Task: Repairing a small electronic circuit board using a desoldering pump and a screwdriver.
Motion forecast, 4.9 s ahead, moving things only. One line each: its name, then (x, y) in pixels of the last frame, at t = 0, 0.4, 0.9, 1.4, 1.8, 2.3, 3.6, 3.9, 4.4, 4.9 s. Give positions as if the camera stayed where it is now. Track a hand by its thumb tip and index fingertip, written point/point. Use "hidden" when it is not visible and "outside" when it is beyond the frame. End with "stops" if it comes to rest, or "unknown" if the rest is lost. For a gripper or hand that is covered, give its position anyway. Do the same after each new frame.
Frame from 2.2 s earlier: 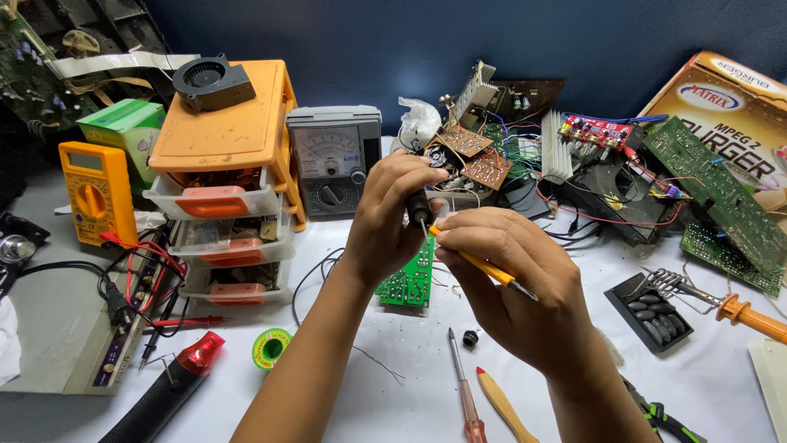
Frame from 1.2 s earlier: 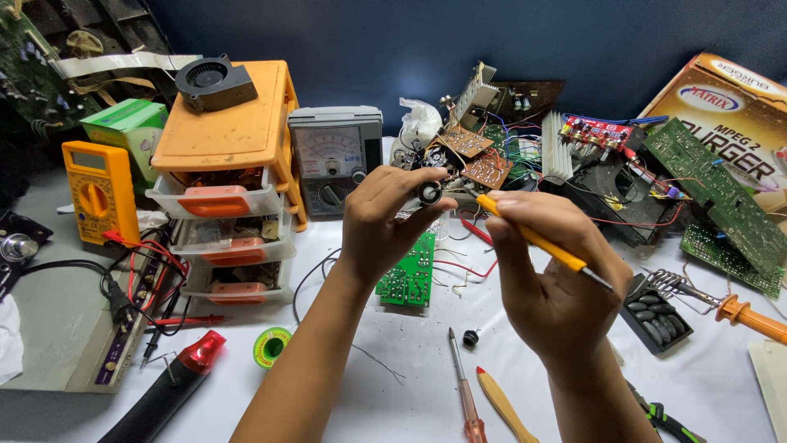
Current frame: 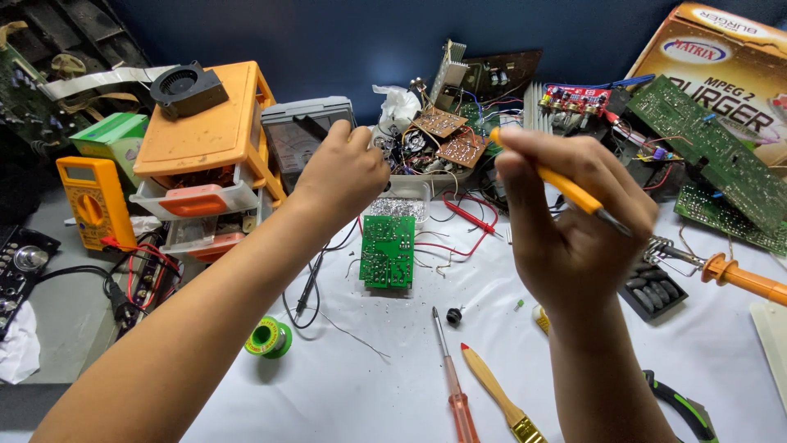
black desoldering pump: (344, 154) (328, 159) (327, 162) (342, 165) (344, 160) (352, 155) (367, 136) (368, 136) (350, 143) (369, 195)
slim orange screwdriver: (561, 183) (439, 161) (415, 173) (413, 161) (423, 159) (396, 190) (398, 185) (435, 162) (446, 151) (515, 116)
left hand: (362, 166)/(361, 179) (343, 169)/(353, 170) (337, 171)/(348, 175) (349, 172)/(364, 175) (354, 167)/(367, 170) (361, 162)/(369, 170) (380, 140)/(382, 150) (383, 140)/(383, 152) (346, 152)/(355, 159) (378, 194)/(383, 184)
right hand: (507, 153)/(509, 140) (431, 162)/(419, 140) (421, 174)/(421, 164) (421, 176)/(429, 150) (426, 173)/(438, 143) (399, 202)/(398, 171) (401, 202)/(404, 168) (428, 177)/(442, 148) (439, 166)/(460, 132) (502, 143)/(506, 115)

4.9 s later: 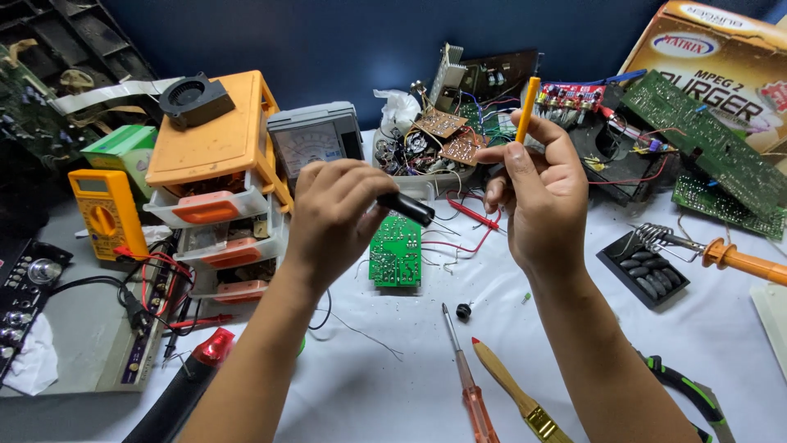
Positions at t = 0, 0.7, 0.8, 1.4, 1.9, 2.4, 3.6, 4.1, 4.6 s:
black desoldering pump: (384, 198) (397, 206) (401, 215) (406, 230) (392, 218) (404, 234) (375, 251) (386, 320) (388, 346)
slim orange screwdriver: (525, 117) (537, 108) (542, 107) (549, 110) (522, 168) (512, 250) (607, 174) (495, 288) hidden
left hand: (393, 197)/(398, 187) (399, 214)/(400, 196) (407, 227)/(401, 205) (407, 229)/(410, 217) (396, 228)/(400, 202) (420, 242)/(416, 222) (393, 260)/(401, 253) (395, 334)/(398, 306) (394, 351)/(398, 329)
right hand: (514, 144)/(515, 116) (524, 151)/(524, 120) (524, 154)/(526, 123) (531, 159)/(531, 126) (490, 189)/(476, 179) (446, 222)/(443, 209) (554, 145)/(557, 141) (501, 297)/(501, 289) (423, 356)/(413, 311)

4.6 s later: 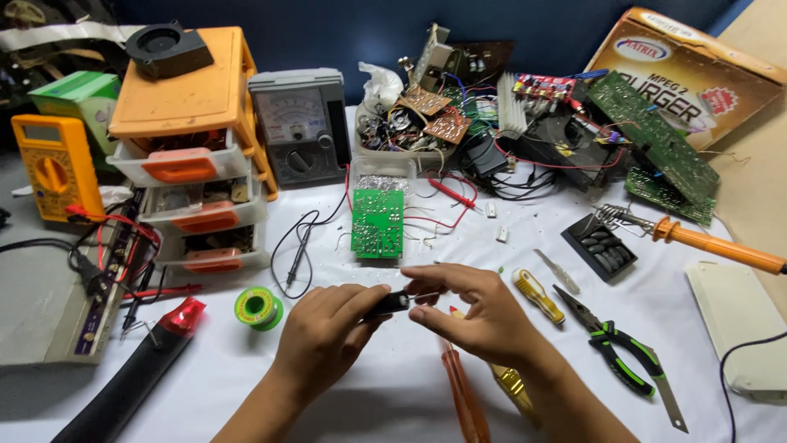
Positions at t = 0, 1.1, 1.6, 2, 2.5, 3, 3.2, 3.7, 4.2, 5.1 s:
black desoldering pump: (375, 308) (403, 309) (403, 308) (395, 303) (395, 300) (386, 289) (386, 290) (387, 297) stops
short thin metal wire: (424, 295) (459, 272) (459, 275) (459, 273) (460, 290) (448, 282) (447, 282) (444, 286) (445, 289) (450, 292)
left hand: (380, 313)/(386, 290) (390, 331)/(404, 312) (388, 329)/(403, 307) (381, 322)/(396, 298) (382, 321)/(396, 287) (367, 304)/(379, 276) (362, 301)/(375, 278) (378, 310)/(388, 278) stops
right hand: (412, 314)/(403, 271) (470, 266)/(459, 267) (463, 276)/(458, 270) (479, 270)/(470, 268) (481, 294)/(475, 286) (460, 290)/(459, 279) (451, 286)/(447, 278) (447, 288)/(442, 278) (456, 290)/(450, 283) (465, 293)/(458, 290)

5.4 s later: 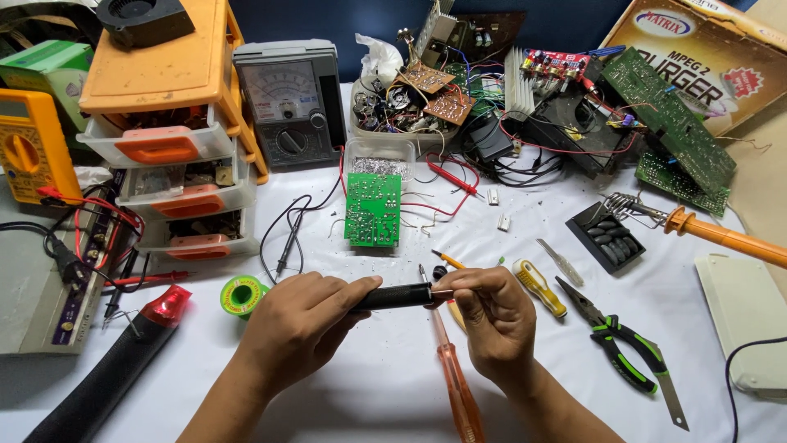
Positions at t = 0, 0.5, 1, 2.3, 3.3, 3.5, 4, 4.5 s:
black desoldering pump: (378, 298) (378, 298) (379, 298) (378, 299) (369, 288) (370, 284) (368, 285) (362, 288)
left hand: (366, 308)/(374, 280) (363, 307)/(373, 279) (364, 307)/(374, 281) (367, 317)/(367, 279) (358, 302)/(356, 259) (354, 298)/(353, 264) (343, 290)/(342, 266) (338, 285)/(333, 270)
right hand: (461, 293)/(455, 289) (464, 294)/(460, 289) (454, 293)/(449, 290) (452, 295)/(440, 292) (451, 288)/(442, 279) (456, 285)/(449, 279) (441, 294)/(437, 280) (441, 301)/(445, 291)

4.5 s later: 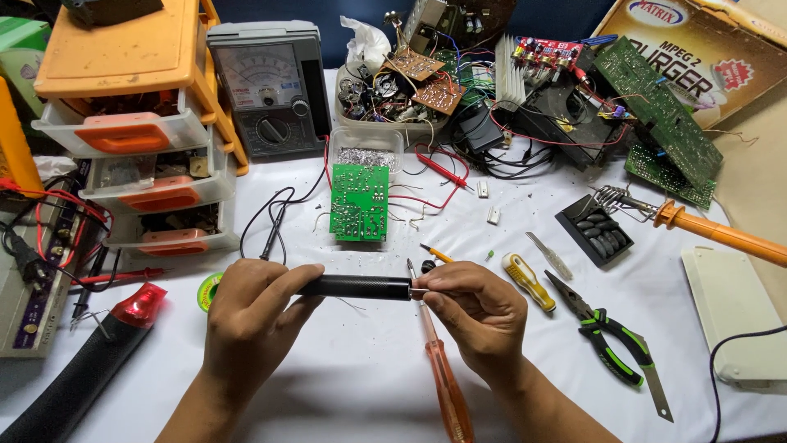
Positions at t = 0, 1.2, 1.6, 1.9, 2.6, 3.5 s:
black desoldering pump: (347, 287) (381, 327) (382, 333) (377, 340) (367, 346) (354, 295)
short thin metal wire: (419, 289) (438, 295) (433, 299) (424, 318) (417, 332) hidden
left hand: (321, 283)/(315, 268) (354, 333)/(386, 354) (360, 334)/(384, 367) (361, 332)/(384, 365) (360, 336)/(364, 377) (341, 283)/(351, 329)
right hand: (429, 300)/(432, 289) (428, 310)/(436, 277) (421, 315)/(431, 283) (416, 325)/(423, 308) (403, 340)/(413, 324) (433, 271)/(445, 226)

